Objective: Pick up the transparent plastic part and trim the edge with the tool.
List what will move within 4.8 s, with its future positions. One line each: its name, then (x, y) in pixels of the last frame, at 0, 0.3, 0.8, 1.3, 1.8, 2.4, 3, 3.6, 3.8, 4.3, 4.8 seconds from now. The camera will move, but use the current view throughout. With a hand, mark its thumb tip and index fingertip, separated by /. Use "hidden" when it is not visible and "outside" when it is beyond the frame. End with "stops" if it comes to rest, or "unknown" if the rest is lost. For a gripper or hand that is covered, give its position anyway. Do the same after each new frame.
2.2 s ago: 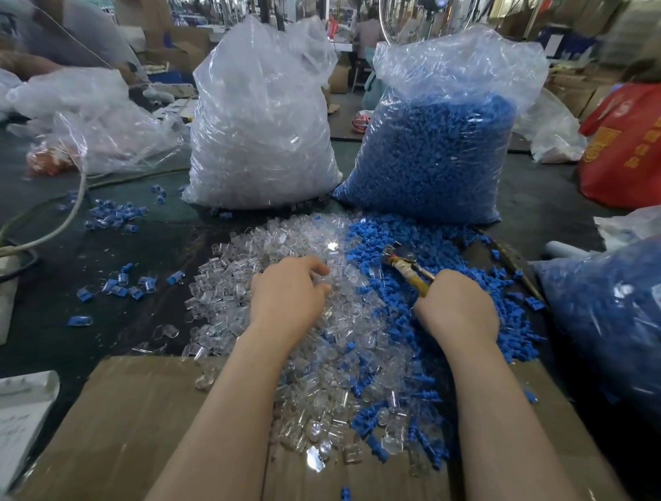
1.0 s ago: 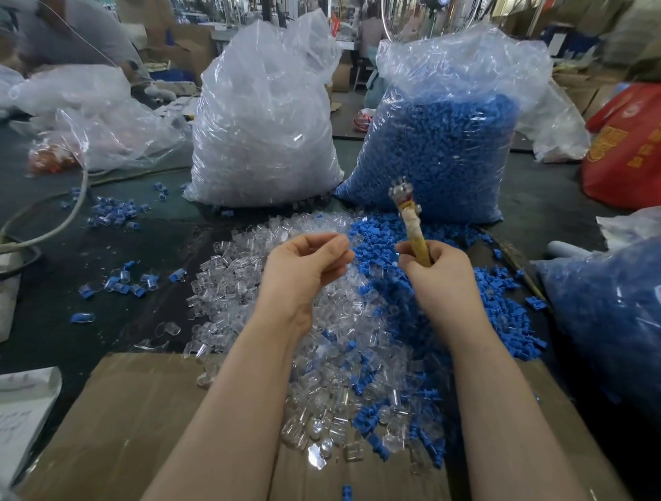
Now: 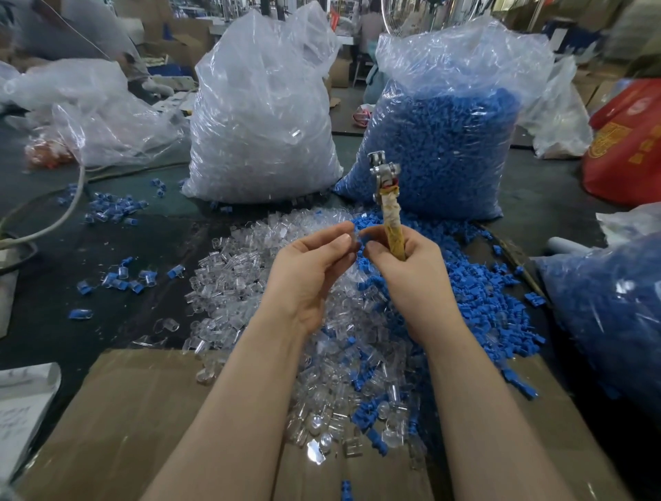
pliers with taped yellow handle: (390, 209) (403, 205) (399, 202) (385, 207) (374, 208) (367, 250) (365, 251) (368, 252) (388, 248) (405, 265) (399, 269)
transparent plastic part: (353, 237) (346, 236) (355, 234) (353, 233) (345, 231) (326, 220) (329, 223) (321, 224) (230, 213) (192, 246) (156, 277)
left hand: (349, 245)/(354, 229) (346, 252)/(347, 227) (357, 247)/(359, 229) (356, 245)/(358, 225) (351, 240)/(351, 221) (331, 235)/(324, 214) (329, 231)/(319, 212) (318, 235)/(319, 217) (238, 216)/(245, 218) (158, 242)/(181, 233) (319, 282)/(317, 266)
right hand: (368, 240)/(361, 237) (365, 237)/(372, 239) (368, 231)/(373, 235) (363, 234)/(365, 240) (360, 241)/(357, 238) (365, 289)/(370, 277) (373, 293)/(370, 274) (380, 283)/(380, 272) (395, 264)/(395, 256) (423, 288)/(431, 287) (413, 289)/(425, 288)

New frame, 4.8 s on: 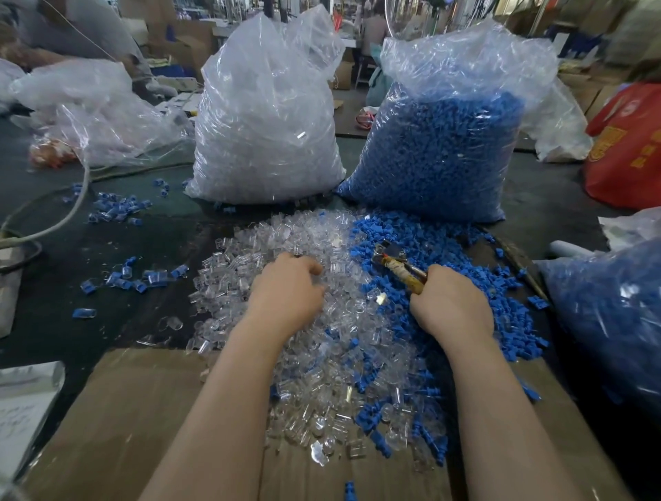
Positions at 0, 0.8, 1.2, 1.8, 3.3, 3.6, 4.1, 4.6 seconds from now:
pliers with taped yellow handle: (402, 271) (409, 231) (406, 223) (406, 212) (388, 212) (385, 212) (386, 212) (384, 239)
transparent plastic part: hidden hidden hidden (351, 238) (364, 234) (362, 234) (353, 231) (337, 223)
left hand: (323, 283)/(320, 266) (309, 275)/(315, 270) (309, 262)/(309, 270) (357, 253)/(354, 231) (367, 247)/(365, 224) (367, 247)/(368, 224) (359, 243)/(359, 223) (343, 233)/(327, 211)
right hand: (416, 290)/(428, 290) (408, 257)/(414, 255) (403, 249)/(403, 245) (389, 236)/(390, 241) (372, 242)/(375, 240) (372, 244)/(371, 237) (371, 240)/(368, 234) (375, 272)/(378, 270)

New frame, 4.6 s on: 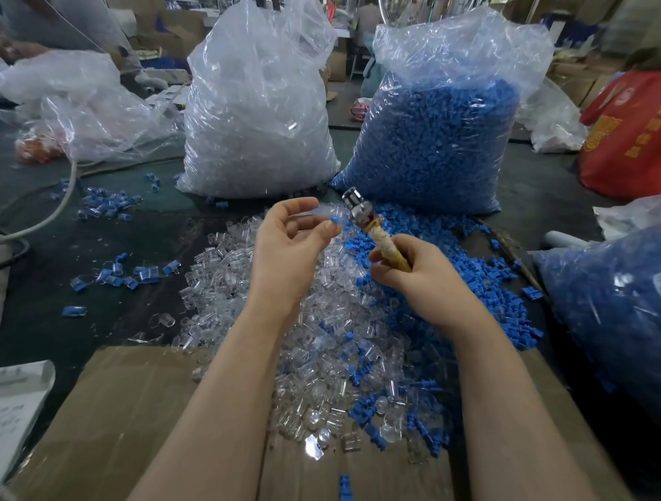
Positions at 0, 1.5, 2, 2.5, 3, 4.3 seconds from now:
pliers with taped yellow handle: (377, 231) (368, 243) (369, 245) (368, 248) (376, 239) (397, 266)
transparent plastic part: (328, 216) (326, 217) (330, 217) (329, 218) (301, 210) (180, 288)
left hand: (335, 226)/(318, 204) (330, 224)/(316, 203) (331, 227)/(320, 204) (329, 227)/(318, 203) (295, 218)/(301, 209) (322, 277)/(320, 267)
right hand: (368, 265)/(371, 263) (360, 274)/(371, 270) (367, 281)/(378, 268) (386, 282)/(383, 276) (382, 272)/(387, 262) (419, 290)/(425, 290)

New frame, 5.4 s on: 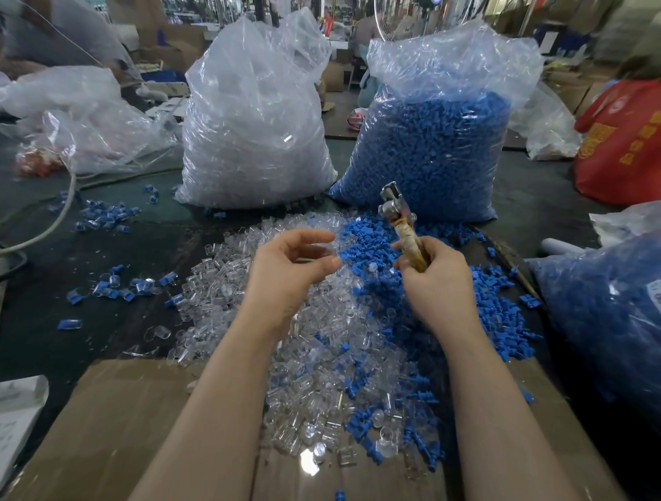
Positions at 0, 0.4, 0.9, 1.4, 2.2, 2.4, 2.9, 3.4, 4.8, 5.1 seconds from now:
pliers with taped yellow handle: (404, 229) (403, 222) (383, 221) (393, 215) (385, 217) (382, 218) (381, 244) (374, 255) (399, 262) (396, 273)
transparent plastic part: (336, 249) (349, 245) (357, 244) (353, 242) (354, 237) (353, 237) (340, 226) (335, 225) hidden hidden
left hand: (339, 267)/(332, 238) (354, 255)/(349, 236) (361, 255)/(357, 245) (357, 256)/(352, 241) (359, 251)/(356, 234) (359, 248)/(356, 234) (344, 242)/(336, 224) (335, 240)/(327, 219) unknown
right hand: (401, 258)/(393, 249) (392, 248)/(383, 244) (367, 248)/(365, 247) (368, 239)/(368, 242) (363, 241)/(366, 246) (363, 244)/(364, 246) (370, 272)/(376, 270) (367, 286)/(375, 276) (416, 280)/(421, 278) (413, 294)/(423, 290)

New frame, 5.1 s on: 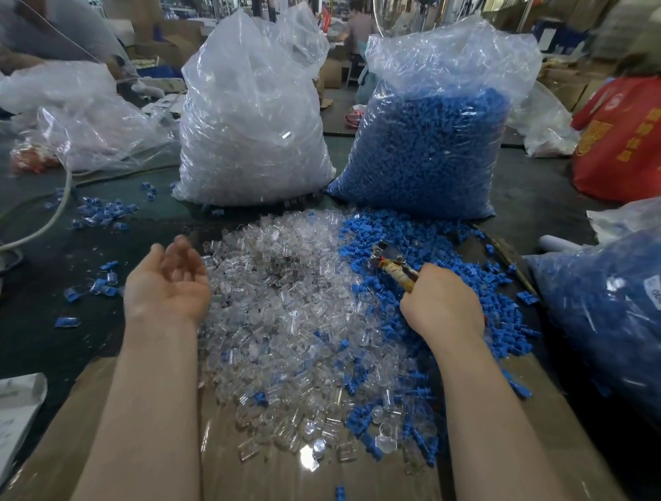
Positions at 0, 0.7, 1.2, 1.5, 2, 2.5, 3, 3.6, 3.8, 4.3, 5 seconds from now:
pliers with taped yellow handle: (395, 270) (389, 273) (391, 272) (390, 274) (395, 242) (398, 214) (390, 214) (375, 218) (378, 224) (369, 251) (366, 254)
transparent plastic part: hidden hidden (316, 261) (332, 249) (344, 247) (345, 242) (349, 240) (345, 235) (342, 232) (331, 223) (331, 225)
left hand: (165, 244)/(176, 236) (299, 283)/(301, 279) (323, 259)/(315, 260) (333, 263)/(330, 246) (339, 256)/(335, 241) (341, 254)/(336, 236) (350, 256)/(346, 234) (350, 250)/(348, 233) (348, 245)/(344, 229) (334, 240)/(326, 219) (333, 240)/(327, 218)
right hand: (411, 291)/(421, 286) (407, 297)/(415, 289) (409, 297)/(416, 296) (411, 299)/(415, 298) (396, 260)/(405, 265) (371, 239)/(365, 234) (357, 238)/(363, 246) (357, 242)/(355, 244) (364, 247)/(361, 250) (364, 278)/(368, 273) (383, 285)/(369, 280)

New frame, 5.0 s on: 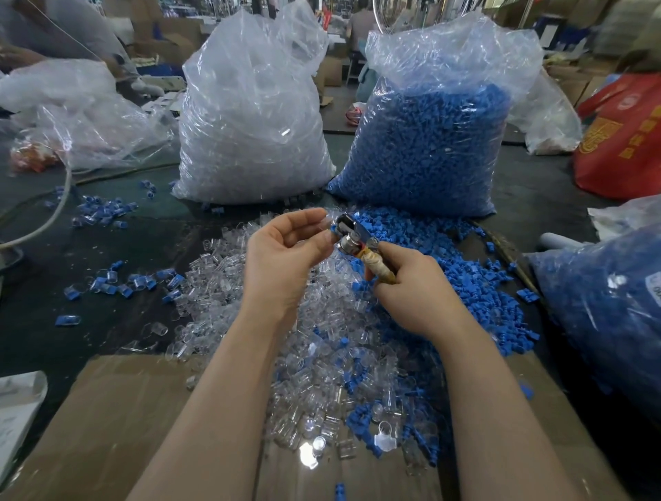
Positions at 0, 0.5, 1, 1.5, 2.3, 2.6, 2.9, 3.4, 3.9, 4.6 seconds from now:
pliers with taped yellow handle: (367, 252) (394, 242) (401, 270) (395, 274) (397, 253) (392, 238) (388, 231) (400, 218) (402, 217) (406, 215)
transparent plastic part: (330, 223) (218, 216) (155, 275) (95, 330) stops
transparent plastic part: hidden hidden hidden hidden (315, 252) (335, 247) (344, 245) (351, 242) (353, 247) (359, 244)
left hand: (333, 238)/(327, 216) (216, 213)/(225, 216) (142, 253)/(162, 238) (309, 280)/(317, 269) (317, 250)/(316, 247) (339, 259)/(333, 242) (351, 257)/(343, 237) (357, 255)/(354, 236) (362, 264)/(357, 240) (366, 257)/(366, 240)
right hand: (384, 283)/(370, 278) (401, 256)/(400, 244) (416, 289)/(423, 285) (416, 298)/(419, 297) (404, 272)/(416, 269) (394, 260)/(386, 253) (382, 255)/(370, 249) (374, 240)/(370, 235) (377, 244)/(377, 242) (372, 236)/(372, 237)

